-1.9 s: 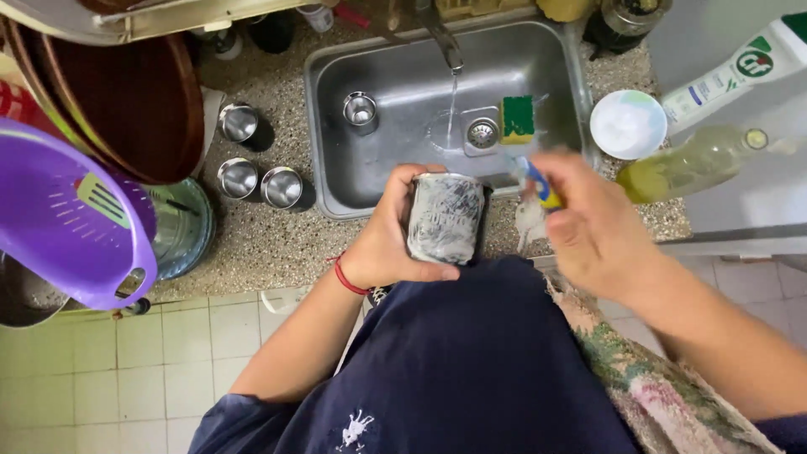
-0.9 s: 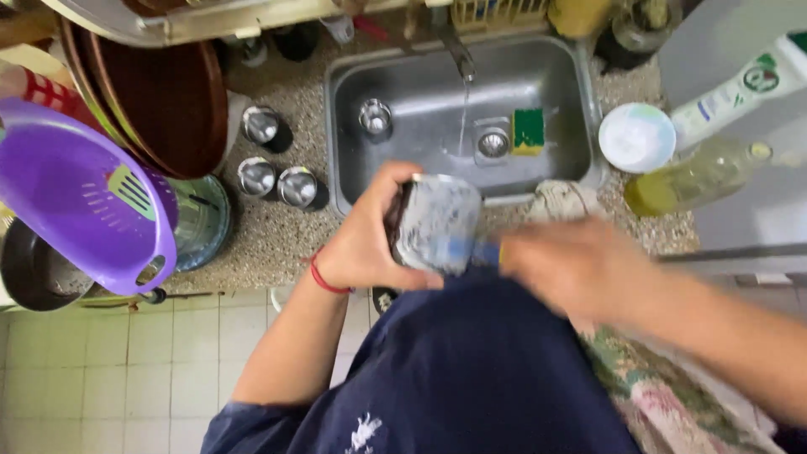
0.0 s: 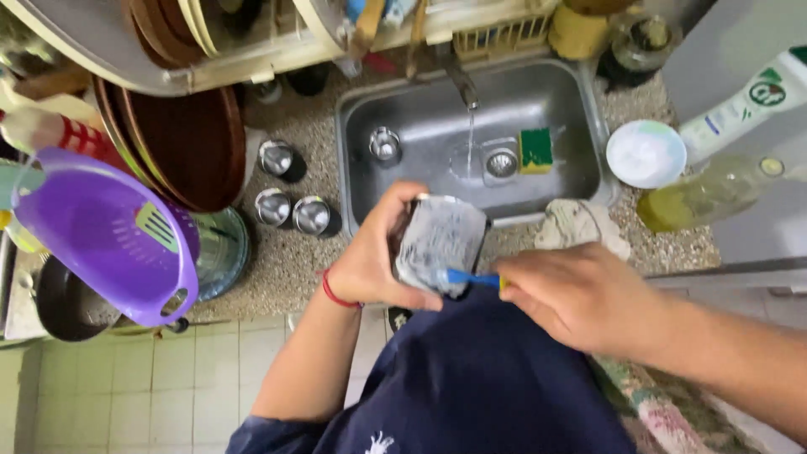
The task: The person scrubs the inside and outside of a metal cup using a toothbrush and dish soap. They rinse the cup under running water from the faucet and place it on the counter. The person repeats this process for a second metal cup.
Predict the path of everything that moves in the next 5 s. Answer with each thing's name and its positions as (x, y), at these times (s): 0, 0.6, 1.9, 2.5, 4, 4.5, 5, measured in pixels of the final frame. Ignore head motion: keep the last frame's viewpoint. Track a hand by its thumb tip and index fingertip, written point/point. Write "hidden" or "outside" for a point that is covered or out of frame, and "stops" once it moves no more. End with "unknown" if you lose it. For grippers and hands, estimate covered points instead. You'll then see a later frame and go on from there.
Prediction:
black metal cup: (440, 245) (452, 242) (455, 241) (457, 232) (464, 221) (460, 214) (462, 215)
blue and yellow toothbrush: (488, 280) (518, 233) (507, 228) (502, 254) (513, 235) (516, 242) (520, 212)
left hand: (442, 305)/(432, 200) (450, 298)/(442, 196) (450, 291)/(452, 197) (454, 285)/(453, 190) (457, 281)/(452, 172) (453, 277)/(443, 164) (458, 278)/(448, 166)
right hand: (504, 290)/(485, 269) (547, 243)/(550, 253) (525, 239)/(534, 233) (526, 265)/(536, 267) (529, 232)/(529, 242) (531, 248)/(549, 260) (524, 264)/(521, 262)

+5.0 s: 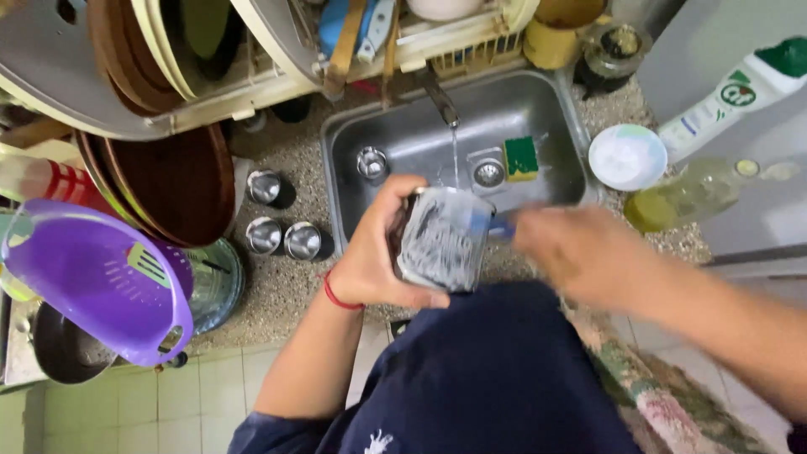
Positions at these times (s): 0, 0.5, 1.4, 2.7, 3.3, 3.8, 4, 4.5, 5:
blue and yellow toothbrush: (503, 228) (504, 223) (486, 267) (511, 238) (522, 218) (512, 206) (507, 229) (510, 212) (508, 219)
left hand: (444, 303)/(427, 190) (450, 296)/(429, 191) (463, 286)/(455, 194) (458, 297)/(444, 184) (451, 287)/(434, 176) (453, 293)/(439, 180) (452, 291)/(436, 183) (455, 293)/(433, 176) (457, 293)/(430, 188)
right hand: (511, 281)/(508, 278) (515, 283)/(504, 276) (505, 269)/(499, 260) (524, 254)/(539, 254) (541, 224)/(557, 243) (532, 217)/(527, 223) (532, 249)/(528, 244) (527, 224)/(518, 234) (523, 224)/(528, 238)

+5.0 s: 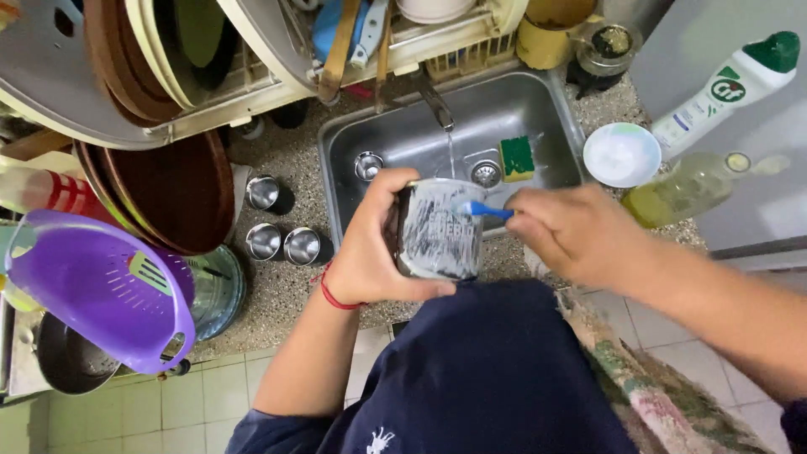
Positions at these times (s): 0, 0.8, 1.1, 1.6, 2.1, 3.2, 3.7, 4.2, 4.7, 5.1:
black metal cup: (439, 230) (463, 207) (469, 157) (456, 143) (456, 146) (452, 147) (450, 147) (450, 154) (460, 157) (462, 166)
blue and yellow toothbrush: (499, 213) (519, 185) (619, 252) (687, 316) (684, 323) (681, 325) stops
left hand: (450, 288)/(420, 185) (472, 248)/(461, 170) (478, 180)/(466, 142) (471, 164)/(447, 144) (472, 166)/(442, 142) (468, 164)/(441, 138) (467, 164)/(437, 138) (468, 159)/(435, 150) (471, 176)/(452, 152) (469, 186)/(454, 162)
right hand: (514, 218)/(520, 232) (536, 197)/(565, 198) (627, 263)/(626, 284) (693, 331)/(681, 344) (691, 339)/(679, 352) (687, 342)/(676, 353) (688, 341)/(678, 349) stops

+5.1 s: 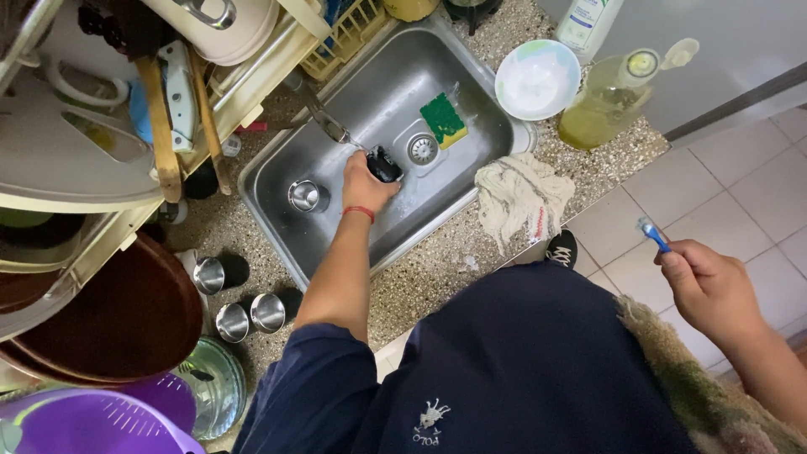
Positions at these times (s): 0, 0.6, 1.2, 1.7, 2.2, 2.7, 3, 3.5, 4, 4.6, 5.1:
black metal cup: (383, 165) (384, 164) (378, 166) (379, 153) (375, 158) (369, 146) (368, 143) (382, 167) (381, 178) (369, 189) (370, 184)
blue and yellow toothbrush: (657, 238) (661, 240) (658, 239) (651, 243) (644, 242) (617, 236) (600, 233) (590, 230) (480, 198) (403, 196) (407, 209)
left hand: (399, 183)/(375, 165) (400, 183)/(374, 164) (394, 178)/(381, 153) (380, 149)/(367, 148) (361, 150)/(367, 158) (378, 156)/(382, 150) (373, 172)/(383, 162) (356, 176)/(365, 164) (398, 195)/(384, 183) (394, 217)/(383, 204) (387, 224)/(377, 208)
right hand: (668, 256)/(662, 265) (673, 257)/(666, 267) (670, 256)/(665, 264) (662, 259)/(658, 269) (655, 258)/(651, 267) (629, 250)/(627, 259) (611, 247)/(612, 254) (600, 247)/(600, 256) (494, 207)/(491, 206) (412, 198)/(421, 211) (427, 213)/(433, 216)

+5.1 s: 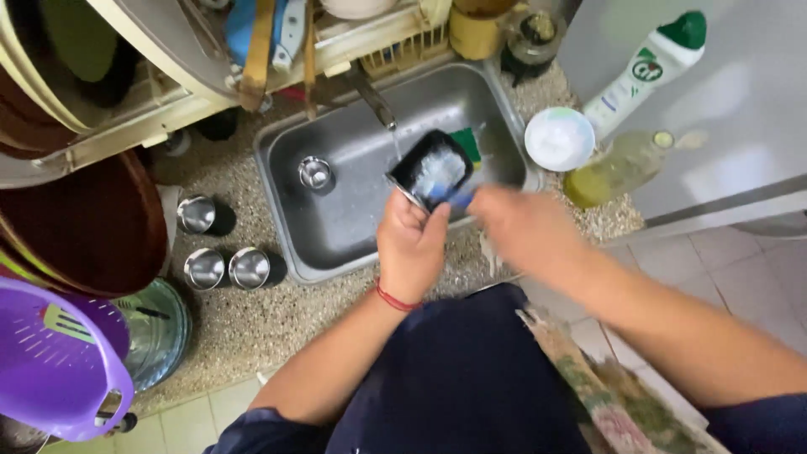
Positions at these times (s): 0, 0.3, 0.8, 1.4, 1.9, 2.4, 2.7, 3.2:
black metal cup: (431, 170) (441, 175) (425, 168) (423, 163) (431, 157) (427, 156) (421, 205) (407, 222)
blue and yellow toothbrush: (462, 199) (457, 202) (467, 171) (453, 174) (461, 162) (499, 175) (518, 230) (526, 231)
left hand: (434, 210)/(429, 194) (450, 216)/(434, 217) (444, 204)/(434, 203) (440, 198)/(426, 184) (442, 189)/(429, 178) (432, 192)/(413, 176) (418, 222)/(411, 216) (408, 234)/(396, 233)
right hand: (480, 207)/(481, 213) (476, 208)/(484, 218) (481, 185)/(482, 201) (469, 185)/(456, 199) (473, 174)/(477, 188) (511, 190)/(515, 195) (526, 237)/(524, 225) (524, 241)/(538, 215)

